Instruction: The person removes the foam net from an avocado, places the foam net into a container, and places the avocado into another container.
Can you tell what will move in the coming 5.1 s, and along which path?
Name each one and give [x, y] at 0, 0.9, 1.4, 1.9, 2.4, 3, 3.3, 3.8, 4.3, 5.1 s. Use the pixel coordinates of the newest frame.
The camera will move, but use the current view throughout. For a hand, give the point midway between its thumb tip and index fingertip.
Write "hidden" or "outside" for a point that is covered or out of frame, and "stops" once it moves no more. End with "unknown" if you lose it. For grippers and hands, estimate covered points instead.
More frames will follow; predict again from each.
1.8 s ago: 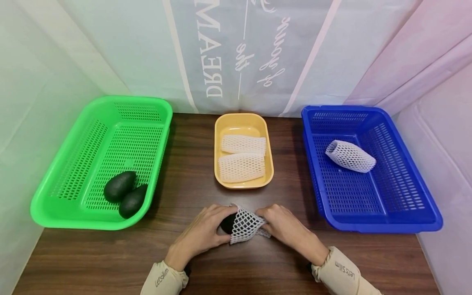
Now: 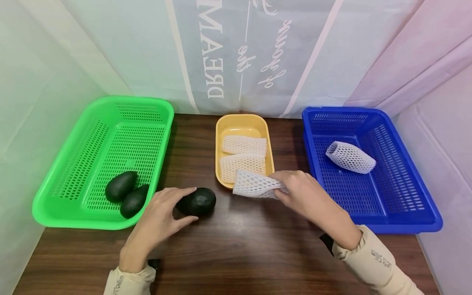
dark green avocado: [196, 202] [173, 192] [157, 186] [144, 183] [138, 180] [135, 179] [142, 174] stops
white foam net: [257, 185] [259, 151] [259, 134] [254, 120] [250, 117] [244, 123] [242, 124] [242, 127] [244, 124] [246, 123]
left hand: [198, 207] [172, 197] [156, 191] [142, 187] [135, 185] [133, 181] [136, 181] stops
right hand: [277, 189] [280, 154] [277, 137] [273, 124] [267, 118] [260, 125] [258, 125] [257, 128] [261, 125] [278, 125]

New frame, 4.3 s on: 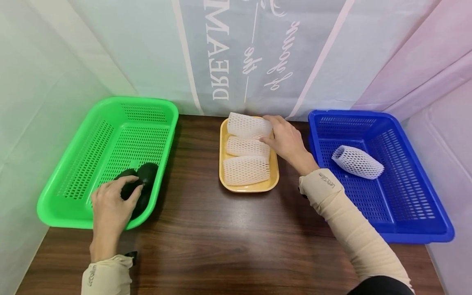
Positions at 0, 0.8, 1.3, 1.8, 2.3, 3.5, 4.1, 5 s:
left hand: [140, 185] [141, 185] [147, 186] [153, 188] [160, 191] stops
right hand: [266, 127] [283, 128] [294, 129] [326, 132] [347, 144] [363, 160] [360, 160] [360, 164]

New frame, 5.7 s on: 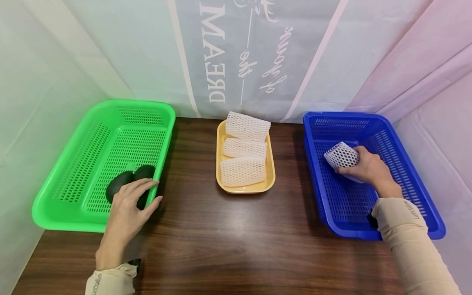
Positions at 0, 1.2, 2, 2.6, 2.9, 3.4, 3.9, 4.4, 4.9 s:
dark green avocado: [348, 159] [339, 144] [318, 153] [295, 174] [291, 179] [272, 194] [255, 215] [252, 216] [251, 216]
white foam net: [342, 157] [333, 142] [313, 151] [290, 174] [286, 178] [267, 193] [251, 214] [247, 216] [246, 217]
left hand: [159, 192] [163, 190] [169, 192] [175, 193] [174, 194] [181, 195] [189, 199] [204, 206] [223, 217]
right hand: [352, 161] [342, 146] [321, 153] [297, 175] [293, 181] [275, 196] [258, 217] [254, 218] [254, 220]

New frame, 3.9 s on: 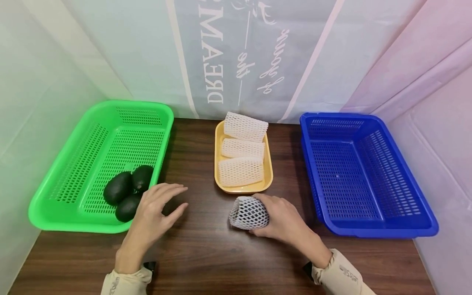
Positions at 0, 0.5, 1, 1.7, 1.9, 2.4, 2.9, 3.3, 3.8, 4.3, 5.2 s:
dark green avocado: [254, 214] [250, 215] [249, 216] [247, 217] [246, 218] [240, 219] [235, 220] [228, 220] [223, 217] [212, 208] [168, 191]
white foam net: [249, 213] [245, 215] [245, 216] [247, 218] [247, 218] [248, 219] [248, 219] [247, 217] [248, 214] [248, 201] [248, 177]
left hand: [188, 198] [203, 205] [222, 216] [237, 220] [239, 220] [240, 221] [240, 223] [234, 222] [228, 220] [214, 212] [168, 194]
right hand: [256, 216] [252, 218] [252, 219] [253, 220] [253, 220] [252, 221] [252, 221] [258, 223] [258, 220] [259, 207] [258, 182]

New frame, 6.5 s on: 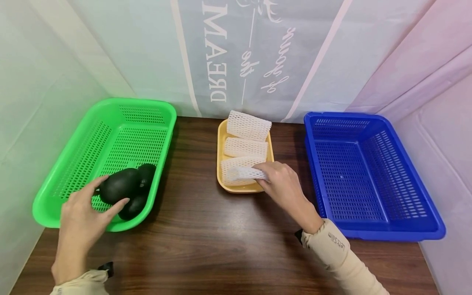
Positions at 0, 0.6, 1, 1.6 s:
dark green avocado: [120, 186] [102, 185] [90, 185] [77, 192]
left hand: [117, 190] [98, 189] [86, 189] [72, 195]

